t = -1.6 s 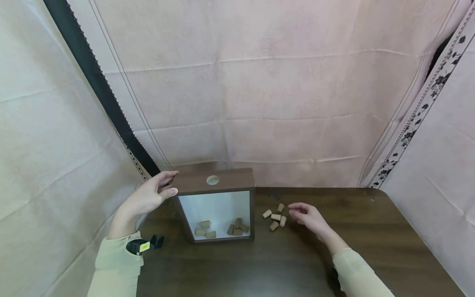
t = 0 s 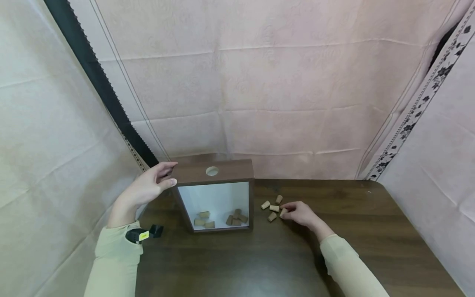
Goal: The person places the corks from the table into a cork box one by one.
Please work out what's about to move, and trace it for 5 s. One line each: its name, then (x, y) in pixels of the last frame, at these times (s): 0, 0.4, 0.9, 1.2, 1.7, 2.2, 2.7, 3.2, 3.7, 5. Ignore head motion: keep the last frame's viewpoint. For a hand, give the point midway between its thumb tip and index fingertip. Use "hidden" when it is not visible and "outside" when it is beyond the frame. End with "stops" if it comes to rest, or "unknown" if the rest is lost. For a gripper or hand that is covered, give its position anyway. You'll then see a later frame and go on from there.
light tan cork: (284, 213) (284, 214) (283, 216) (287, 212) (289, 206) (279, 189) (273, 164) (244, 163) (214, 167) (217, 219)
right hand: (279, 212) (282, 214) (283, 216) (287, 213) (289, 206) (281, 187) (275, 164) (247, 161) (215, 164) (213, 169)

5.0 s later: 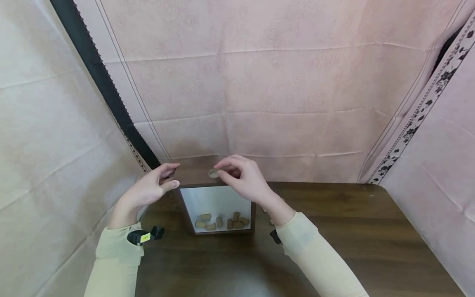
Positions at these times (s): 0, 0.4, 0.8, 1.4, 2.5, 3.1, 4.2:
brown cork: (275, 220) (275, 220) (275, 220) (275, 220) (275, 220) (278, 224) (282, 211)
right hand: (216, 171) (257, 175) (276, 182) (277, 206) (275, 218) (276, 226) (282, 212)

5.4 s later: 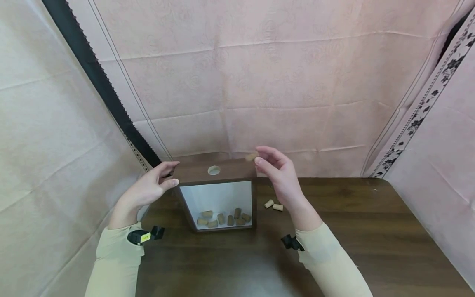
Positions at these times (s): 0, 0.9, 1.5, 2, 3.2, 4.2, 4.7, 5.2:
brown cork: (252, 157) (214, 164) (221, 191) (226, 213) stops
right hand: (254, 155) (210, 161) (212, 167) (212, 168) (264, 160) (279, 204) (279, 207) (279, 208)

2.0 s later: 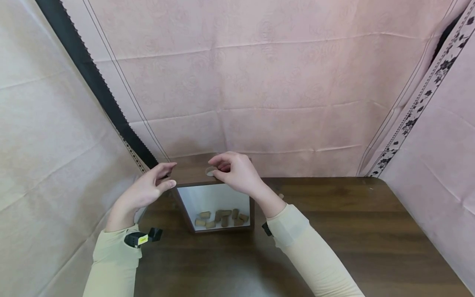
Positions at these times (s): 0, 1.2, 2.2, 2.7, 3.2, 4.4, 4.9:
pale cream cork: (275, 207) (275, 207) (275, 207) (275, 207) (275, 207) (276, 193) (274, 168)
right hand: (209, 169) (262, 160) (277, 204) (276, 207) (276, 208) (278, 193) (275, 169)

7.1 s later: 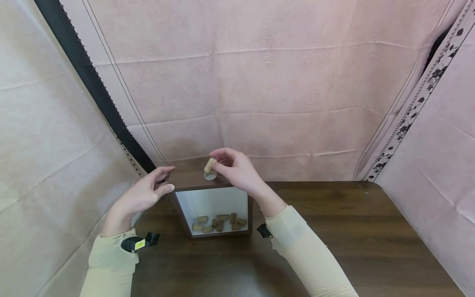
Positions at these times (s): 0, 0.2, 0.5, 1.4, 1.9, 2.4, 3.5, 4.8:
pale cream cork: (210, 165) (211, 165) (212, 169) (228, 225) stops
right hand: (209, 162) (209, 163) (209, 166) (209, 167) (213, 166) (254, 166) (274, 200) (278, 206)

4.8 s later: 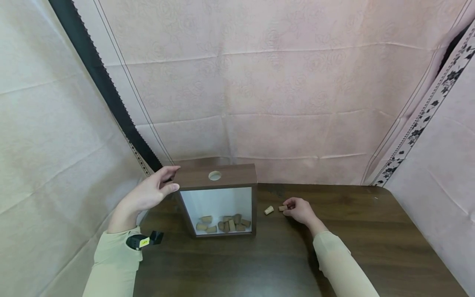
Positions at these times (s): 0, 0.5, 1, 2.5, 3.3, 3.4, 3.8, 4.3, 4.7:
brown cork: (283, 208) (286, 207) (285, 206) (216, 169) (212, 175) hidden hidden hidden hidden
right hand: (283, 209) (284, 209) (284, 206) (219, 167) (212, 176) (212, 177) (214, 179) (250, 167) (275, 179)

